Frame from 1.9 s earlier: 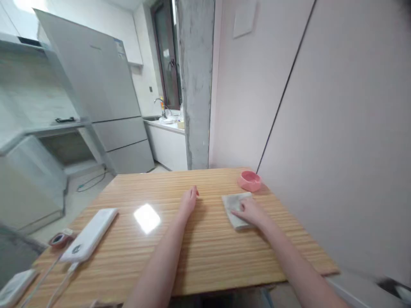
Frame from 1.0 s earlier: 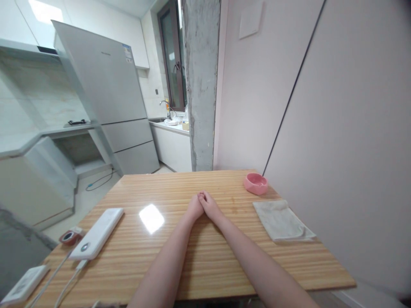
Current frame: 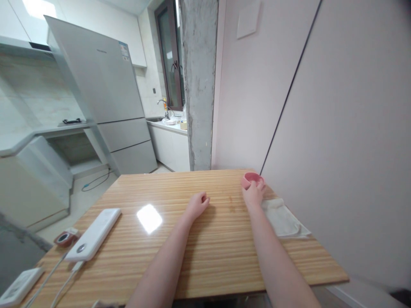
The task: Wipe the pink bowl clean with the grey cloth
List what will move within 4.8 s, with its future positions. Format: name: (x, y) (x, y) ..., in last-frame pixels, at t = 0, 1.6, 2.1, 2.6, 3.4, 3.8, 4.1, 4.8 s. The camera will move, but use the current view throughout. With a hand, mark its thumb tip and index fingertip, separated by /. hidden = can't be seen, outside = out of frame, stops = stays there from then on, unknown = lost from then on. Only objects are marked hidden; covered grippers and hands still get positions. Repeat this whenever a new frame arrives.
pink bowl: (253, 181) (144, 190) stops
grey cloth: (283, 219) (283, 219) (214, 225) (138, 231) (124, 234) stops
left hand: (209, 198)/(204, 203) (153, 194)/(149, 189) (203, 201)/(196, 188) (129, 211)/(123, 195) (213, 186)/(214, 190) (215, 196)/(218, 195) (215, 196)/(219, 195) (152, 194)/(151, 193)
right hand: (246, 186)/(251, 182) (242, 193)/(241, 193) unknown

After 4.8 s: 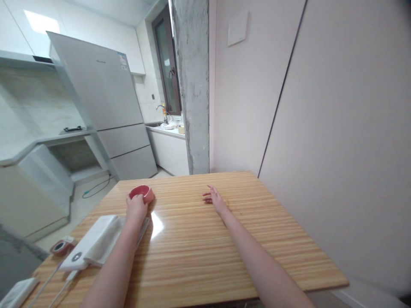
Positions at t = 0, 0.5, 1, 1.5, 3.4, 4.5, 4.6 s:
pink bowl: (141, 195) (204, 194) (204, 196) (203, 197) (202, 187) (195, 189) (195, 188)
grey cloth: (110, 242) (110, 242) (110, 242) (137, 232) (206, 190) (201, 193) (201, 193)
left hand: (149, 200)/(148, 199) (205, 206)/(208, 204) (203, 208)/(202, 192) (159, 226)/(157, 230) (201, 191)/(192, 185) stops
right hand: (209, 187)/(206, 186) (210, 191)/(209, 185) (208, 193)/(208, 186) (214, 187)/(212, 185) (201, 202)/(201, 199) (201, 201)/(196, 197) (201, 199)/(196, 196)

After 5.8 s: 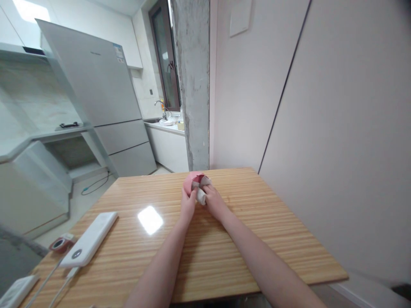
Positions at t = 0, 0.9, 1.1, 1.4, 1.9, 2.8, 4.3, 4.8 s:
pink bowl: hidden (194, 183) (195, 186) (194, 185) (193, 190) (197, 193) (201, 192) (198, 191)
grey cloth: (202, 189) (201, 191) (201, 194) (201, 193) (218, 181) (207, 192) (212, 190) (205, 192)
right hand: (201, 197)/(197, 195) (199, 196)/(196, 195) (199, 199)/(195, 196) (200, 199)/(196, 197) (211, 191)/(208, 180) (203, 198)/(203, 195) (205, 196)/(206, 194) (200, 200)/(200, 196)

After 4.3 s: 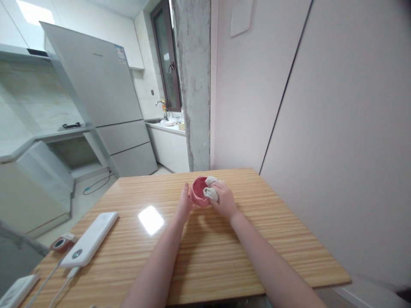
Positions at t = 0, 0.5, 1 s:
pink bowl: (201, 192) (198, 191) (189, 187)
grey cloth: (212, 190) (205, 192) (200, 195)
left hand: (191, 183)/(199, 184) (193, 184)/(194, 183) (185, 184)/(188, 183)
right hand: (205, 197)/(205, 194) (200, 201)/(200, 197) (200, 198)/(199, 183)

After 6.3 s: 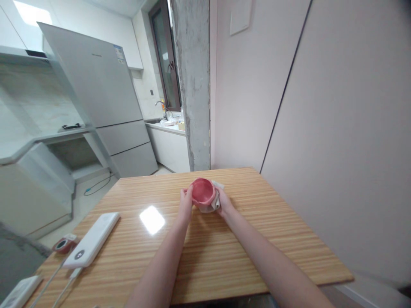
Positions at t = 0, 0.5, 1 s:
grey cloth: (214, 199) (211, 198) (203, 202)
right hand: (213, 185)/(209, 186) (210, 185)/(207, 185) (201, 194)/(199, 193)

